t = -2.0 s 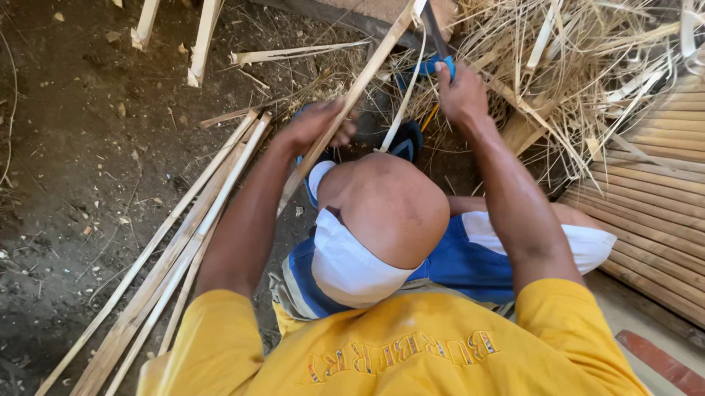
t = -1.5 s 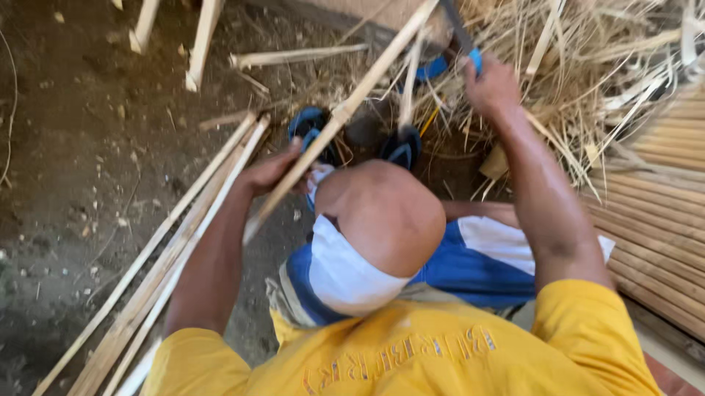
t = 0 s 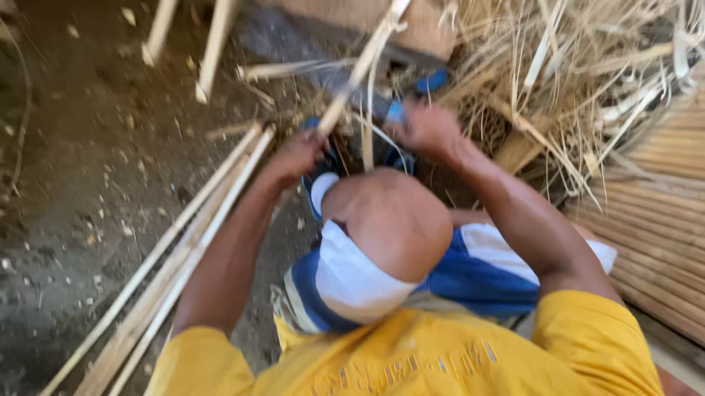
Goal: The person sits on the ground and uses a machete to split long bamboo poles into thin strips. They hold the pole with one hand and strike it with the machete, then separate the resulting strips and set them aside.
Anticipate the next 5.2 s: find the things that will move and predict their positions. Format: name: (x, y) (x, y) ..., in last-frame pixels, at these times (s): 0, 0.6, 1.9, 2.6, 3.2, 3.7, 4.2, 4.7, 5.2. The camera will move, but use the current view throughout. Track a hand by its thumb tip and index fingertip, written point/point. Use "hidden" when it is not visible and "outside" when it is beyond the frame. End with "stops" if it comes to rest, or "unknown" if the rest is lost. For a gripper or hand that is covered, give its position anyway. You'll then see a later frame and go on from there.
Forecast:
machete with blue handle: (342, 86) (373, 55) (456, 53) (447, 67) (427, 63) (434, 74) (459, 71) (549, 102) (510, 130)
long bamboo strip: (334, 112) (337, 110) (278, 102) stops
bunch of bamboo shavings: hidden (326, 64) (326, 64) (354, 80) (345, 99) (335, 84) (365, 97) (479, 11) hidden
left hand: (319, 127)/(323, 144) (345, 98)/(351, 115) (364, 136)/(341, 89) (334, 103)/(338, 96) (343, 135)/(330, 96) (320, 97)/(305, 79) (347, 110)/(347, 104) (448, 36)/(434, 32) unknown
right hand: (397, 116)/(417, 121) (403, 103)/(418, 110) (455, 90)/(458, 108) (448, 107)/(446, 125) (438, 113)/(439, 132) (448, 129)/(447, 147) (466, 135)/(460, 153) (523, 163)/(503, 169) (500, 195)/(488, 209)

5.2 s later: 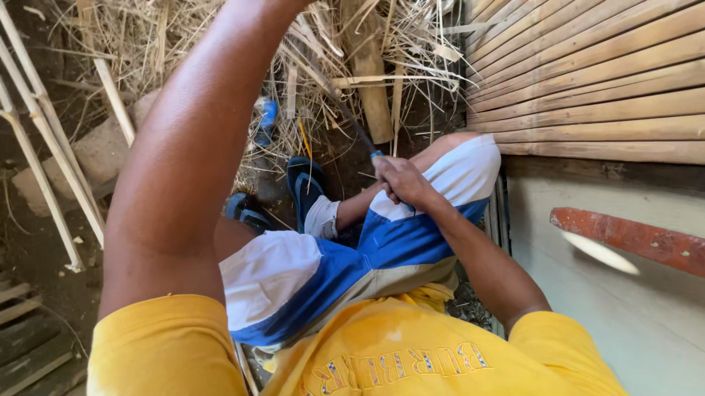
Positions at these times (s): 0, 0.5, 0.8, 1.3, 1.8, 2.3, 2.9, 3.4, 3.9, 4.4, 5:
machete with blue handle: (342, 107) (395, 39) (319, 60) (240, 101) (236, 104) (213, 165) (262, 76) (239, 107) (239, 176) (275, 48) (274, 60)
long bamboo strip: (119, 110) (119, 110) (134, 166) (151, 227) (184, 221) (167, 204) (193, 227) (194, 211) (182, 195) (190, 215) (192, 224)
right hand: (376, 160)/(381, 176) (382, 87)/(384, 97) (332, 100)/(330, 112) (272, 136)/(280, 147) (263, 132)/(277, 123) (260, 154)/(275, 137) (282, 96)/(302, 91) (274, 109)/(289, 105) (280, 161)/(294, 144) (287, 80)/(306, 69) (283, 90)/(301, 90)

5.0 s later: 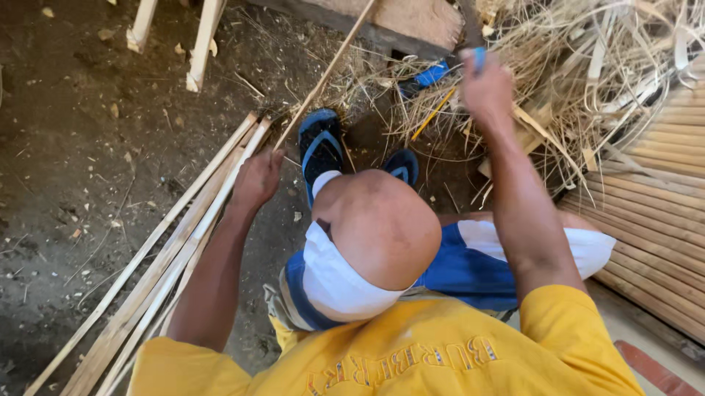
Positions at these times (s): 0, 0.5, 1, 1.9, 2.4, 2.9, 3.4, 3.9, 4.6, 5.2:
machete with blue handle: (473, 24) (428, 38) (394, 61) (438, 64) (345, 103) (441, 27) (454, 56) (352, 98) (363, 80) (410, 42)
long bamboo strip: (284, 136) (280, 139) (161, 93) (325, 94) (323, 117) (299, 139) (285, 147) (309, 131) (316, 134) (336, 100)
left hand: (281, 148)/(278, 153) (309, 101)/(319, 99) (237, 71)/(231, 38) (321, 99)/(318, 103) (322, 130)/(325, 141) (299, 151)/(292, 156) (279, 163)/(271, 165) (309, 135)/(297, 138) (314, 147)/(313, 151) (342, 100)/(345, 98)
right hand: (456, 62)/(465, 72) (437, 83)/(452, 89) (419, 119)/(431, 130) (435, 117)/(428, 133) (400, 135)/(419, 126) (447, 78)/(463, 80) (456, 84)/(465, 89) (391, 144)/(412, 135) (399, 140)/(418, 134) (426, 95)/(442, 103)

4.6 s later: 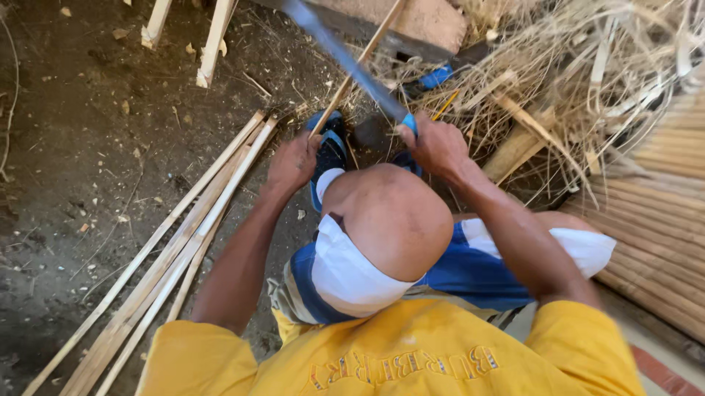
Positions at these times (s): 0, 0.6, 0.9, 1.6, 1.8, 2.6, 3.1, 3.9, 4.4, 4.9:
machete with blue handle: (363, 77) (410, 41) (417, 42) (435, 33) (353, 103) (432, 33) (367, 73) (379, 82) (392, 66) (384, 71)
long bamboo strip: (316, 130) (336, 96) (312, 126) (315, 117) (313, 126) (292, 137) (315, 132) (300, 144) (324, 115) (302, 137)
left hand: (314, 142)/(312, 147) (342, 97)/(345, 96) (305, 146)/(302, 140) (319, 125)/(313, 127) (310, 137)/(305, 143) (292, 148)/(282, 153) (313, 139)/(306, 146) (290, 161)/(287, 156) (338, 107)/(335, 98) (295, 154)/(291, 156)
right hand: (398, 136)/(417, 131) (425, 92)/(440, 102) (443, 89)/(459, 89) (435, 86)/(452, 87) (407, 134)/(423, 123) (452, 89)/(465, 96) (401, 136)/(420, 130) (430, 119)/(443, 117) (422, 117)/(439, 114) (437, 115)/(453, 110)

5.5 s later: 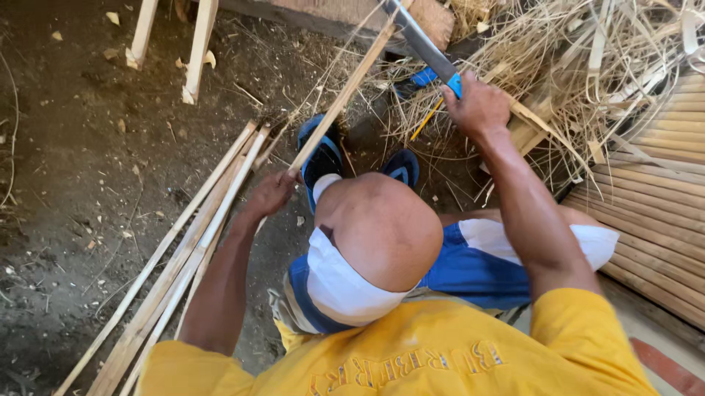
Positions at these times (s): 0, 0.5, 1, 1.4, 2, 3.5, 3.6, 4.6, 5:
machete with blue handle: (424, 46) (413, 63) (364, 79) (402, 65) (344, 120) (455, 37) (459, 27) (379, 66) (393, 59)
long bamboo strip: (306, 151) (344, 96) (305, 149) (296, 148) (288, 138) (277, 155) (272, 150) (177, 108) outside
left hand: (296, 169)/(301, 180) (352, 87)/(355, 101) (298, 153)/(299, 164) (289, 155)/(284, 155) (283, 151)/(277, 149) (277, 159)/(271, 159) (277, 160)/(266, 154) (218, 89)/(227, 68) outside
right hand: (436, 91)/(458, 91) (412, 113)/(436, 101) (411, 123)/(428, 119) (433, 110)/(449, 106) (406, 140)/(422, 133) (449, 79)/(458, 87) (456, 75)/(465, 82) (402, 133)/(416, 115) (407, 139)/(419, 117)

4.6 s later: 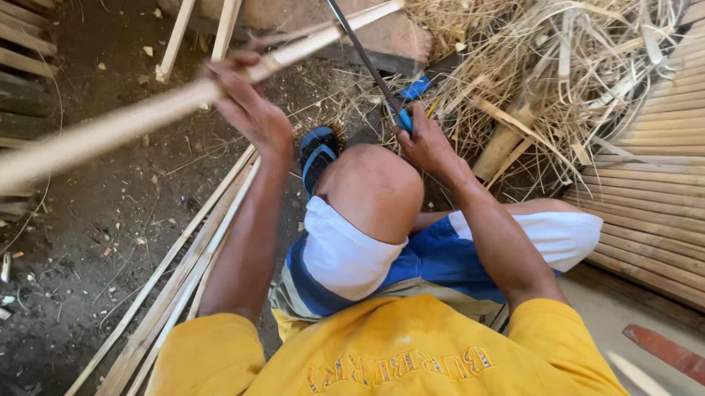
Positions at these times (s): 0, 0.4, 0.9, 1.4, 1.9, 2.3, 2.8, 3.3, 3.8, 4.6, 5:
machete with blue handle: (372, 68) (379, 53) (370, 72) (378, 73) (364, 55) (373, 39) (357, 50) (379, 19) (379, 33) (376, 42) (381, 49)
long bamboo strip: (193, 96) outside outside outside outside outside outside outside outside outside outside
left hand: (227, 78)/(235, 63) outside unknown
right hand: (398, 128)/(410, 111) (398, 125)/(407, 105) (406, 144)/(412, 127) (414, 142)/(420, 127) (385, 118)/(393, 89) (382, 91)/(393, 75) (379, 94)/(388, 77) (386, 72)/(395, 58) (390, 81)/(403, 68) (386, 94)/(387, 106) (398, 102)/(396, 114)

